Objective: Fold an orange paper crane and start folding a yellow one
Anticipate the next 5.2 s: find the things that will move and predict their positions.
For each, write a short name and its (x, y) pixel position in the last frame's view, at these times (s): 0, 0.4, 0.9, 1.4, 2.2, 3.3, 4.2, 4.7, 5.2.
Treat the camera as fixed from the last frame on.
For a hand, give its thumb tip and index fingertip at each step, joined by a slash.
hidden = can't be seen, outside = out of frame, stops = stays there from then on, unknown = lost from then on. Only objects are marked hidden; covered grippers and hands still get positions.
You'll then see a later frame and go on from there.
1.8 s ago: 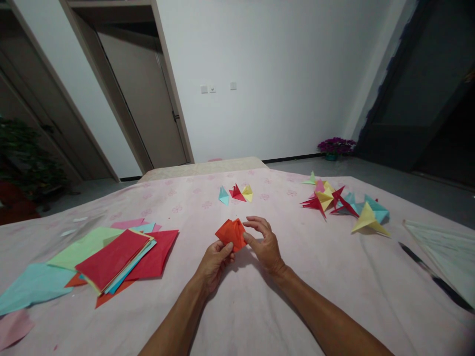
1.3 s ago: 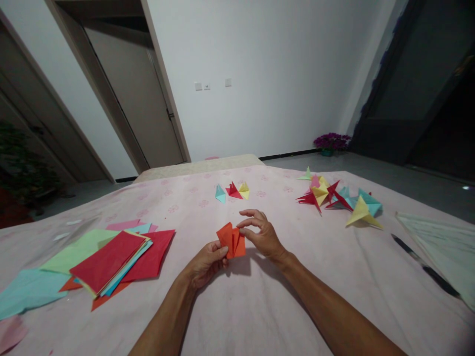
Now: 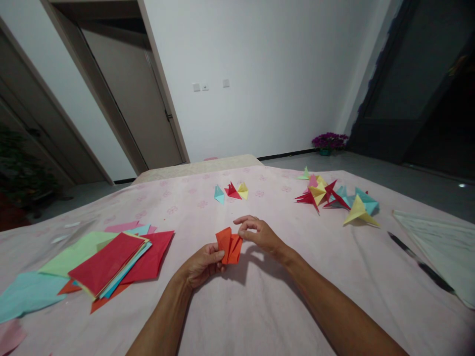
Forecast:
orange folded paper: (229, 245) (227, 238) (228, 233) (226, 234) (223, 230) (223, 232) stops
left hand: (227, 253)/(232, 252) (228, 247)/(231, 242) (230, 240)/(232, 239) (226, 236)/(229, 243) (223, 235)/(222, 231) (223, 238)/(228, 237) (227, 242)/(231, 237) stops
right hand: (239, 231)/(239, 237) (241, 224)/(239, 225) (232, 234)/(232, 237) (231, 235)/(230, 238) (229, 243)/(233, 218) (233, 236)/(231, 241) (236, 240)/(230, 240) stops

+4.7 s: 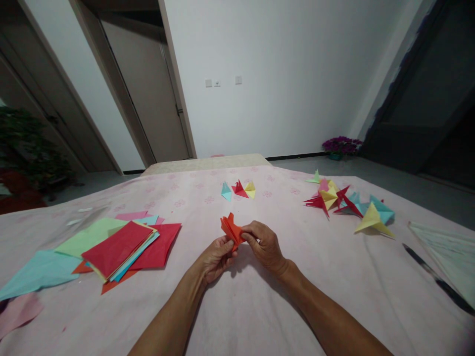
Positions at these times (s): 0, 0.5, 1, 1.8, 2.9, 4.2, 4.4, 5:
left hand: (236, 241)/(237, 238) (239, 241)/(240, 235) (237, 238)/(236, 233) (237, 237)/(236, 234) (227, 227)/(233, 229) (233, 234)/(237, 235) (233, 235)/(236, 237) (233, 238)/(239, 240)
right hand: (242, 233)/(239, 233) (245, 235)/(239, 235) (242, 235)/(237, 236) (244, 230)/(242, 235) (246, 233)/(243, 219) (251, 244)/(240, 238) (247, 242)/(241, 242) (243, 236)/(241, 239)

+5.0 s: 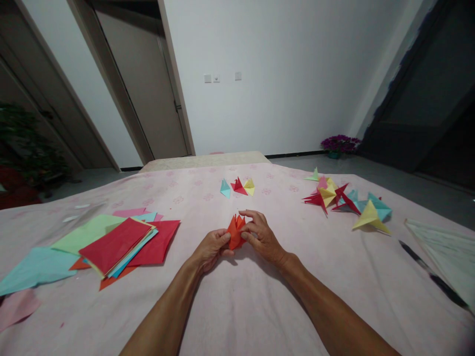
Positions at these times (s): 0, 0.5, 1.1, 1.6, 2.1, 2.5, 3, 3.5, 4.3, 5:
left hand: (233, 234)/(238, 237) (232, 232)/(240, 234) (233, 232)/(240, 234) (232, 230)/(238, 231) (234, 232)/(239, 231) (238, 233)/(242, 231) (240, 235)/(242, 232) (239, 233)/(241, 231) (240, 239)/(242, 238) (241, 239)/(234, 224)
right hand: (242, 233)/(240, 236) (240, 236)/(240, 241) (240, 231)/(243, 227) (240, 239)/(238, 232) (241, 233)/(238, 232) (242, 232)/(238, 228) (239, 232)/(238, 233) (241, 230)/(241, 231) (244, 228)/(242, 227) (252, 220)/(252, 226)

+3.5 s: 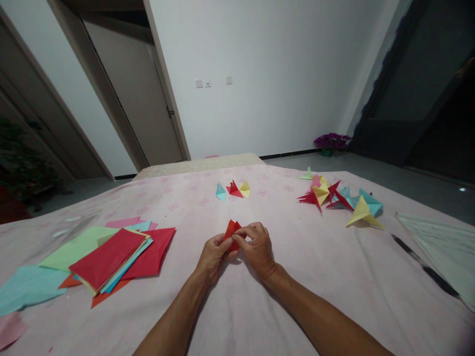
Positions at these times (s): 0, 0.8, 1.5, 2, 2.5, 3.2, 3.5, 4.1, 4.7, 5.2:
orange folded paper: (232, 233) (238, 242) (240, 238) (238, 236) (235, 236) (235, 239) (237, 240) (237, 239) (234, 244) (233, 244)
left hand: (235, 237)/(237, 234) (236, 243)/(238, 242) (236, 243)/(230, 228) (239, 246)/(224, 225) (229, 240)/(234, 229) (229, 239)/(233, 230) (230, 240)/(235, 230) (229, 239)/(235, 231) (229, 241)/(231, 232) (228, 239)/(230, 234)
right hand: (237, 234)/(236, 234) (239, 232)/(237, 231) (247, 223)/(247, 229) (247, 223)/(247, 231) (238, 231)/(236, 232) (242, 229)/(240, 239) (243, 226)/(244, 235) (240, 232)/(240, 235) (235, 234)/(235, 237) (234, 235)/(235, 238)

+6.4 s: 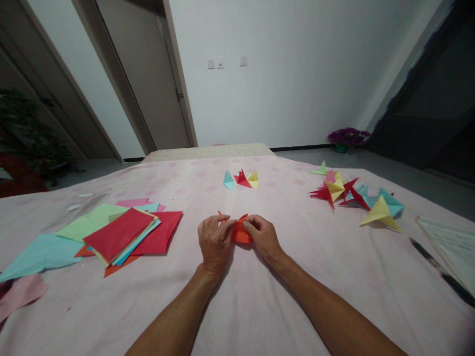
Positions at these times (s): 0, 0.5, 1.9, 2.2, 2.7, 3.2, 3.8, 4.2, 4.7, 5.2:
orange folded paper: (241, 231) (241, 230) (241, 236) (240, 231) (247, 232) (235, 218) (247, 219) (251, 221) (250, 222) (240, 216)
left hand: (232, 225)/(235, 221) (230, 224)/(233, 222) (236, 225)/(236, 225) (218, 218)/(217, 218) (238, 234)/(239, 230) (224, 222)/(226, 221) (236, 228)/(238, 229) (242, 230)/(240, 235) (242, 228)/(240, 221) (229, 221)/(231, 219)
right hand: (244, 222)/(243, 225) (246, 220)/(245, 222) (241, 226)/(240, 227) (248, 222)/(248, 225) (251, 220)/(251, 223) (246, 226)/(257, 209) (245, 226)/(255, 206) (248, 227)/(256, 204) (250, 228)/(255, 203) (259, 217)/(257, 212)

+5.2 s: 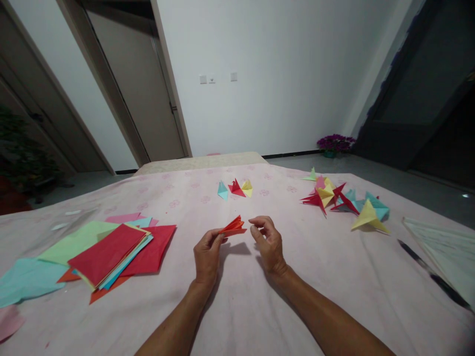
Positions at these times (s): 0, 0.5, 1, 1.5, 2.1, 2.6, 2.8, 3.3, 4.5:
left hand: (223, 233)/(225, 231) (225, 238)/(229, 234) (227, 242)/(233, 237) (227, 242)/(233, 238) (225, 237)/(229, 235) stops

